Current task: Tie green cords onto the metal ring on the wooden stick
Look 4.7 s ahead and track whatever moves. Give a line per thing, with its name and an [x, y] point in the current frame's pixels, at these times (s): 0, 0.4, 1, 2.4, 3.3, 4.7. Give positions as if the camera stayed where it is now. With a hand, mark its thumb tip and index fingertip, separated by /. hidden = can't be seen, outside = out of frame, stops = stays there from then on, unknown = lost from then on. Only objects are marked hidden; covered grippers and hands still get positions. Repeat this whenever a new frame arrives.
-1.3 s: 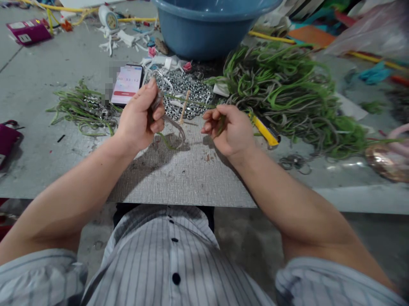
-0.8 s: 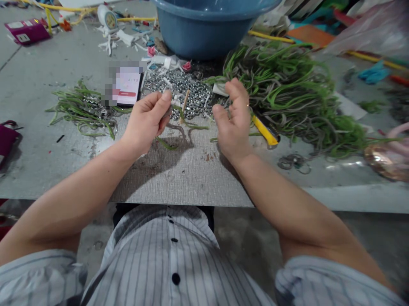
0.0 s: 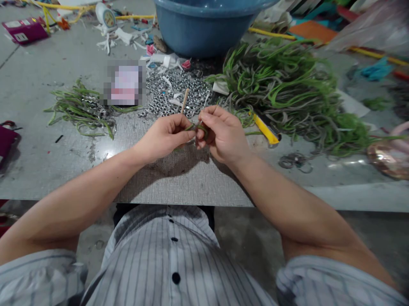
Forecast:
green cord: [198, 128] [200, 129] [199, 134] [189, 115] [182, 127] [180, 130]
grey cord: [193, 130] [193, 130] [191, 138] [180, 130] [178, 145] [178, 153]
left hand: [194, 136]/[186, 137] [189, 137]/[184, 141] [186, 149]/[177, 149] [179, 120]/[170, 139] [168, 138]/[176, 141] [166, 137]/[177, 144]
right hand: [196, 107]/[201, 120] [194, 105]/[198, 123] [191, 110]/[196, 129] [184, 103]/[184, 109] [188, 137]/[179, 139] [191, 140]/[176, 141]

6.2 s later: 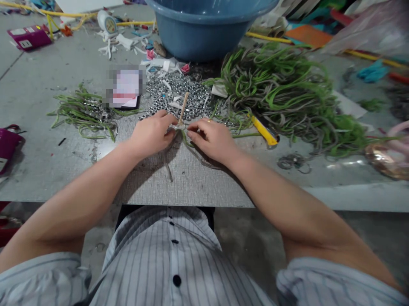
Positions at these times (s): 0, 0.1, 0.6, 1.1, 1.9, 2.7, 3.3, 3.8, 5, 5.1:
left hand: [170, 131]/[175, 125] [172, 132]/[173, 127] [170, 132]/[172, 132] [164, 134]/[169, 135] [175, 143]/[180, 125] [171, 137]/[178, 130] [172, 134]/[175, 134] [173, 136]/[176, 139] [163, 125]/[170, 126] [162, 125]/[169, 125]
right hand: [189, 133]/[185, 133] [185, 133]/[184, 133] [187, 134]/[186, 136] [188, 134]/[185, 138] [185, 132]/[184, 122] [189, 129]/[187, 126] [186, 137]/[176, 136] [184, 143]/[177, 146] [207, 139]/[209, 140] [207, 145]/[209, 143]

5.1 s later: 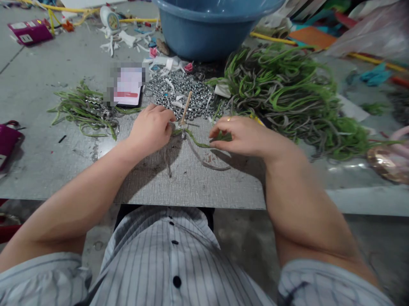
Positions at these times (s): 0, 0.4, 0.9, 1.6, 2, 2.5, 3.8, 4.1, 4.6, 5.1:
green cord: [190, 135] [191, 134] [197, 132] [195, 131] [186, 130] [184, 130] [186, 128] [191, 125] [192, 136] [194, 132]
left hand: [165, 123]/[171, 124] [168, 125]/[175, 125] [188, 138]/[190, 136] [181, 132]/[180, 135] [158, 131]/[157, 130] [147, 126]/[148, 130] [177, 117]/[181, 124] [182, 129]/[191, 115] [182, 142]/[211, 134] [182, 134]/[193, 135]
right hand: [210, 145]/[212, 143] [206, 130]/[210, 132] [201, 123]/[206, 116] [210, 117]/[211, 111] [210, 122]/[206, 109] [209, 121]/[201, 109] [188, 140]/[191, 144] [192, 134]/[197, 138] [194, 142]/[193, 142] [192, 138]/[196, 142]

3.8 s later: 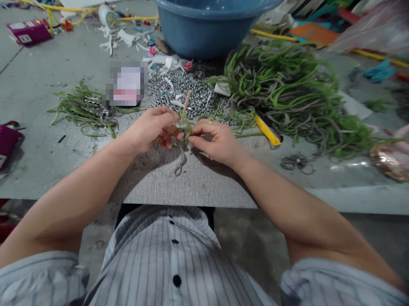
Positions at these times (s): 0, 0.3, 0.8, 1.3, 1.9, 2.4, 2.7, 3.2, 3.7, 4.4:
green cord: [185, 127] [190, 124] [191, 135] [193, 131] [192, 132] [191, 129] [194, 127] [191, 128] [190, 129] [183, 129]
left hand: [176, 116]/[180, 123] [181, 128]/[190, 114] [181, 141]/[209, 133] [181, 133]/[192, 134] [182, 131]/[186, 137] [182, 131]/[186, 136] [184, 132]/[190, 134] [181, 132]/[185, 135] [180, 133]/[183, 137] [170, 132]/[174, 135]
right hand: [187, 139]/[190, 143] [191, 133]/[196, 137] [193, 141]/[192, 141] [191, 137]/[195, 141] [190, 132]/[196, 138] [186, 131]/[191, 140] [191, 128]/[196, 142] [189, 133]/[189, 140] [188, 135]/[187, 138] [186, 136]/[184, 137]

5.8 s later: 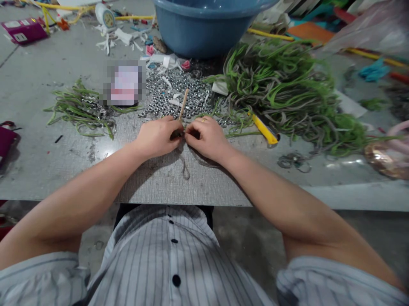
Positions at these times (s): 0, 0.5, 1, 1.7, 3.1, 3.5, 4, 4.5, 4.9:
green cord: [184, 128] [190, 130] [195, 127] [195, 132] [185, 128] [181, 128] [182, 127] [182, 127] [188, 128]
left hand: [176, 137]/[178, 132] [176, 138]/[179, 133] [176, 138]/[179, 133] [175, 137]/[179, 134] [175, 121]/[177, 126] [172, 122]/[174, 126] [174, 126]/[175, 131] [173, 125]/[176, 129] [182, 125]/[176, 137]
right hand: [184, 135]/[186, 139] [200, 128]/[201, 131] [214, 119]/[217, 121] [213, 128]/[214, 130] [192, 131]/[190, 131] [187, 135]/[181, 137] [183, 138]/[179, 136] [182, 134]/[183, 134] [186, 132]/[176, 125]

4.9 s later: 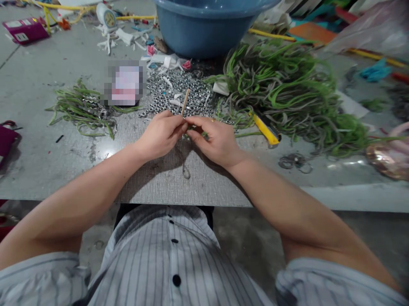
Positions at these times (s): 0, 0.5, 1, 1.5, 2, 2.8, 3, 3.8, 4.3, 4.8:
green cord: [189, 128] [188, 130] [189, 130] [186, 132] [186, 130] [185, 131] [185, 131] [183, 132] [178, 132] [183, 132]
left hand: [183, 125]/[177, 137] [187, 127]/[176, 138] [182, 128]/[182, 133] [173, 135]/[177, 136] [175, 137]/[177, 140] [176, 135]/[176, 141] [177, 135]/[176, 141] [171, 133]/[174, 139] [162, 135]/[162, 138] [160, 137]/[161, 130]
right hand: [187, 132]/[178, 125] [188, 130]/[183, 135] [189, 131]/[186, 136] [189, 136]/[187, 141] [186, 137]/[185, 141] [186, 136]/[184, 139] [185, 136]/[184, 139] [184, 139]/[182, 138] [185, 139]/[183, 138] [203, 130]/[207, 134]

